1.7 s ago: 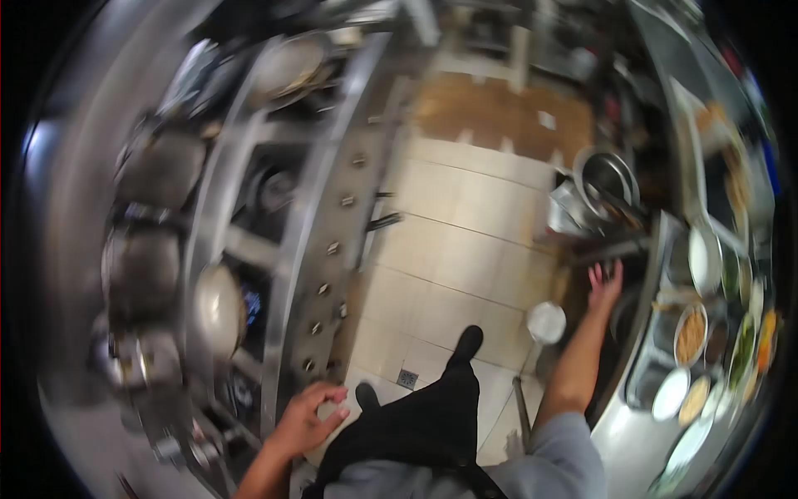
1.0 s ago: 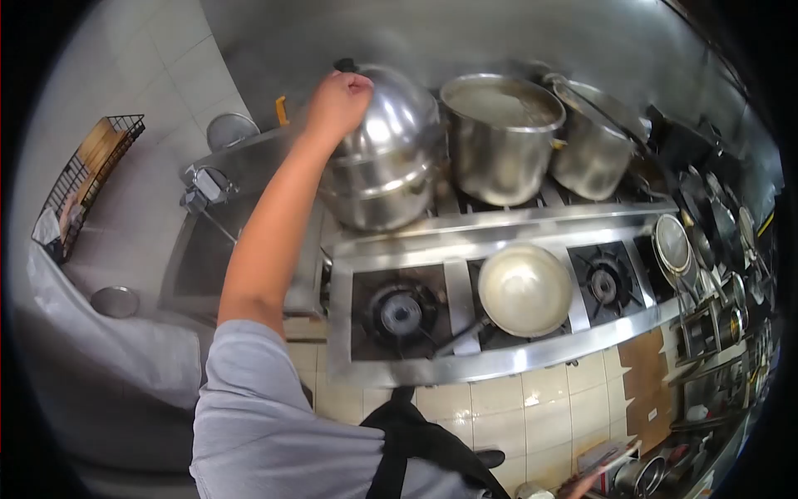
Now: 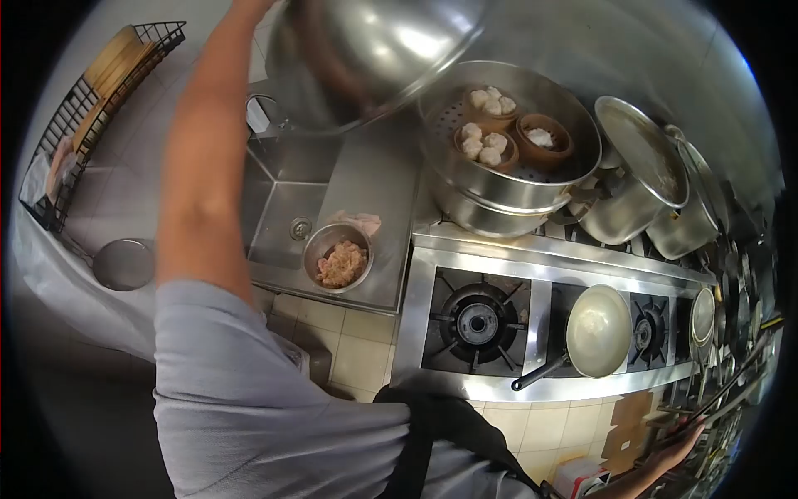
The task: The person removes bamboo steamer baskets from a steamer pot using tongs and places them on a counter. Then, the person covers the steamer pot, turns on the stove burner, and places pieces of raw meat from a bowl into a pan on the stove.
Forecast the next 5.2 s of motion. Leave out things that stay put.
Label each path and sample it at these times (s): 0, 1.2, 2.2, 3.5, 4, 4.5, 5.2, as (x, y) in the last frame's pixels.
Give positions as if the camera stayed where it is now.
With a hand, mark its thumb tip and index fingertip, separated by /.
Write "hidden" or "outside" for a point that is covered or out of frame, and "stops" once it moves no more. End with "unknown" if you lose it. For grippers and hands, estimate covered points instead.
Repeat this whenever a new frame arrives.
domed steel steamer lid: (368, 56) (359, 168) (355, 176) stops
metal tongs: (723, 393) (566, 145) (559, 169) hidden hidden hidden (603, 151)
bamboo basket of dumplings: (485, 148) (485, 148) (503, 160) outside hidden outside outside
left hand: outside (335, 136)/(318, 135) (356, 160)/(353, 148) unknown
right hand: (702, 422)/(701, 408) (600, 147)/(601, 114) (580, 162)/(582, 141) unknown

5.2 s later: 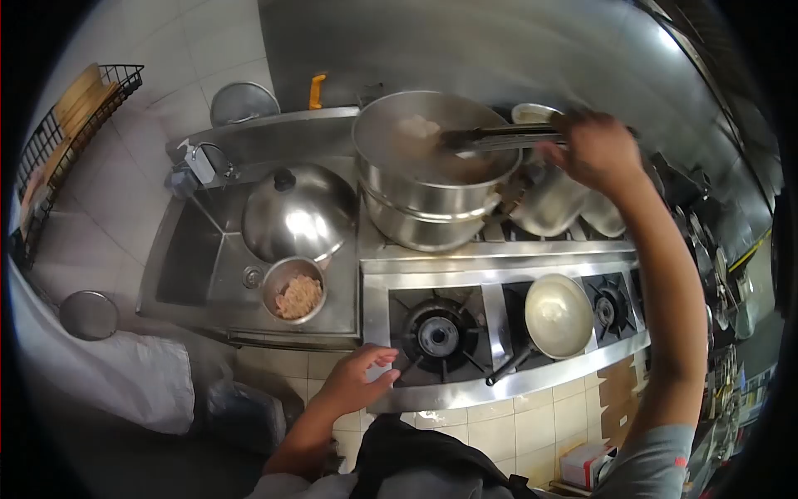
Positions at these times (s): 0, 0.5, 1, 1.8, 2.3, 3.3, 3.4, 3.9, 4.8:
metal tongs: (499, 137) (427, 119) (437, 126) hidden hidden outside outside (592, 498) hidden
bamboo basket of dumplings: (418, 135) (409, 129) (410, 124) (696, 486) hidden hidden hidden hidden hidden
left hand: (398, 377)/(396, 355) (324, 342)/(319, 329) (346, 330)/(346, 316) outside outside (623, 476)/(625, 470) (623, 474)/(623, 467) (616, 462)/(612, 453) (391, 375)/(381, 369)
right hand: (549, 142)/(567, 123) (430, 108)/(438, 102) (454, 117)/(467, 107) unknown

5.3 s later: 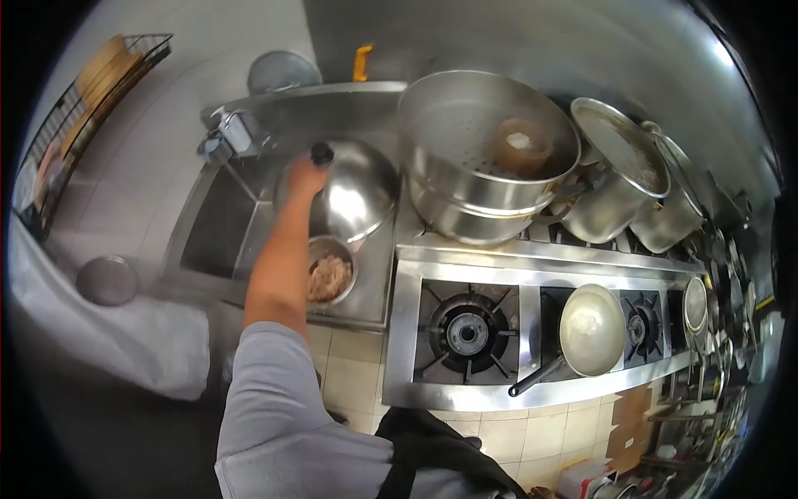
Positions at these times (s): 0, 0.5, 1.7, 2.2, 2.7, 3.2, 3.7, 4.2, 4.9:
domed steel steamer lid: (349, 190) (347, 188) (334, 85) (513, 105) (520, 123) (518, 127) (540, 127) stops
left hand: (327, 164)/(316, 164) (330, 149)/(315, 144) (302, 17)/(284, 27) (515, 32)/(488, 25) (526, 49)/(502, 38) (525, 50)/(500, 40) (540, 63)/(511, 54) (561, 460)/(552, 454) (511, 396)/(509, 396)
right hand: (532, 480)/(533, 478) (518, 489)/(518, 488) (518, 478)/(521, 479) outside outside outside outside (522, 459)/(525, 458) outside

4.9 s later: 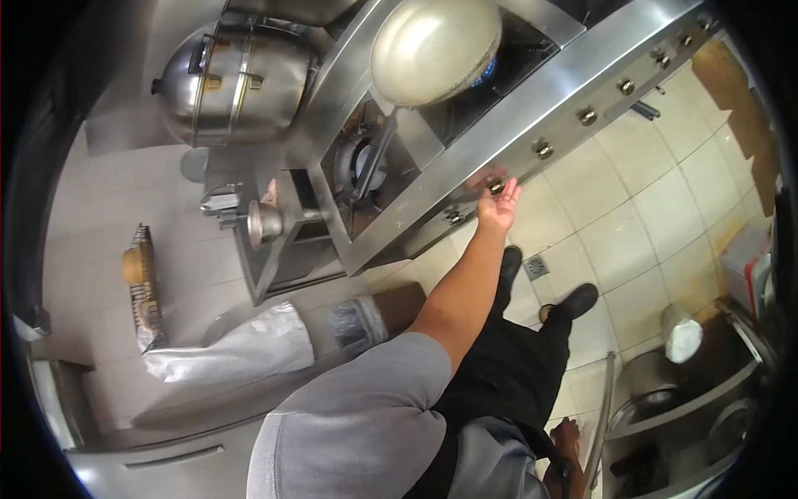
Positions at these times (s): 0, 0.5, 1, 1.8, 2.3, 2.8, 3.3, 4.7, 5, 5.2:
left hand: (482, 186)/(498, 188) (487, 182)/(499, 184) (490, 179)/(494, 181) (495, 178)/(494, 179) (496, 179)/(494, 181) (497, 180)/(494, 182) (498, 178)/(495, 183) (489, 180)/(495, 180) stops
right hand: (558, 427)/(565, 420) (566, 419)/(570, 414) (570, 419)/(576, 412) (577, 409)/(584, 404) (577, 407)/(585, 403) stops

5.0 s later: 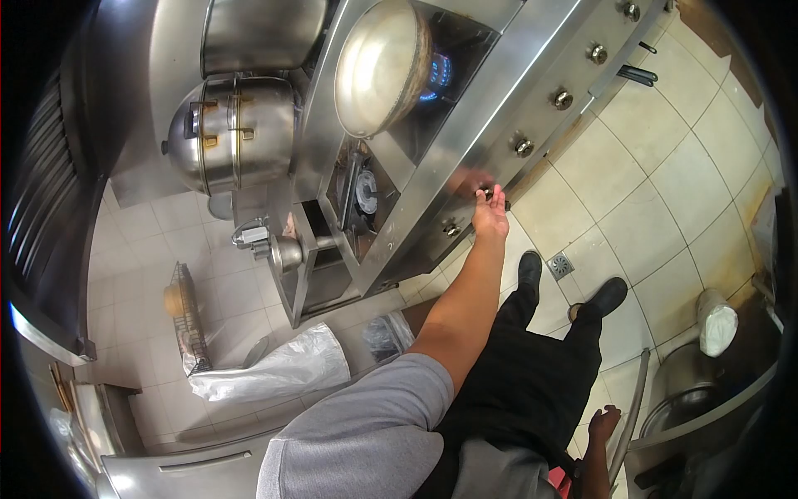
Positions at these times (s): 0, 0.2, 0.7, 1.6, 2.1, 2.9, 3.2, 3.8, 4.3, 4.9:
steel bowl of raw meat: (286, 252) (286, 252) (286, 252) (286, 252) (286, 252) (287, 252) (289, 255) (325, 240) (372, 222) (371, 214)
left hand: (476, 187)/(485, 186) (477, 187)/(485, 186) (477, 187)/(485, 187) (470, 337)/(474, 319) (290, 277)/(294, 274) (283, 269)/(288, 268) (283, 272)/(284, 270) (301, 262)/(300, 264) (342, 249)/(349, 256) (336, 247)/(352, 250)
right hand: (600, 410)/(609, 404) (601, 410)/(609, 404) (604, 408)/(612, 403) (616, 416)/(622, 418) (416, 253)/(437, 242) (367, 210)/(371, 210) (386, 209)/(391, 208) (361, 223)/(388, 216) (321, 275)/(315, 251) (343, 238)/(340, 224)

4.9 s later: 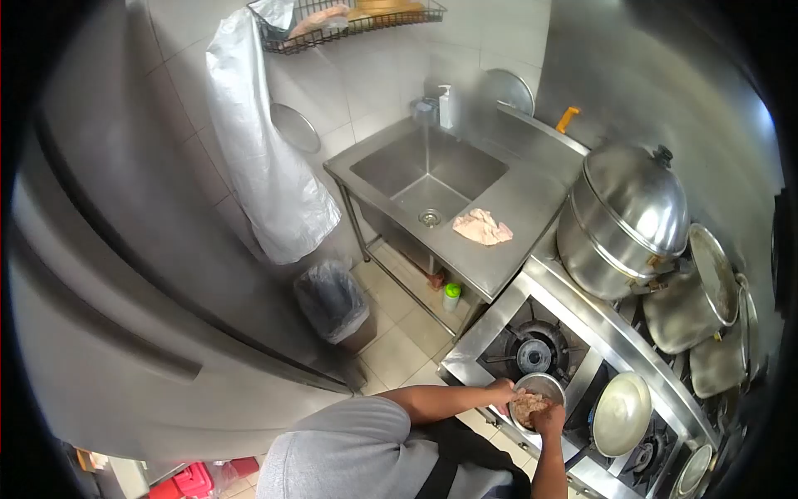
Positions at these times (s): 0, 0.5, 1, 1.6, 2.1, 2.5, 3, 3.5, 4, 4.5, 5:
piece of raw meat: hidden (555, 405) (550, 404) (550, 401) (610, 428) (607, 429) stops
piece of raw meat: hidden hidden hidden hidden hidden hidden hidden (568, 411) (562, 416) (555, 420) (566, 446)
left hand: (523, 389)/(514, 395) (518, 390)/(512, 376) (548, 402)/(548, 398) (557, 391)/(561, 383) (545, 391)/(549, 388) (549, 396)/(552, 392) (554, 399)/(554, 395) (549, 396)/(552, 391) (557, 417)/(562, 403) (554, 418)/(555, 411) (575, 401)/(577, 401)
right hand: (536, 410)/(543, 399) (546, 406)/(549, 404) (549, 404)/(553, 398) (557, 403)/(560, 401) (614, 427)/(617, 423) (599, 419)/(612, 413) (553, 408)/(560, 400) (570, 413)/(571, 410) (564, 405)/(562, 402) (562, 425)/(559, 422) (579, 445)/(573, 442)

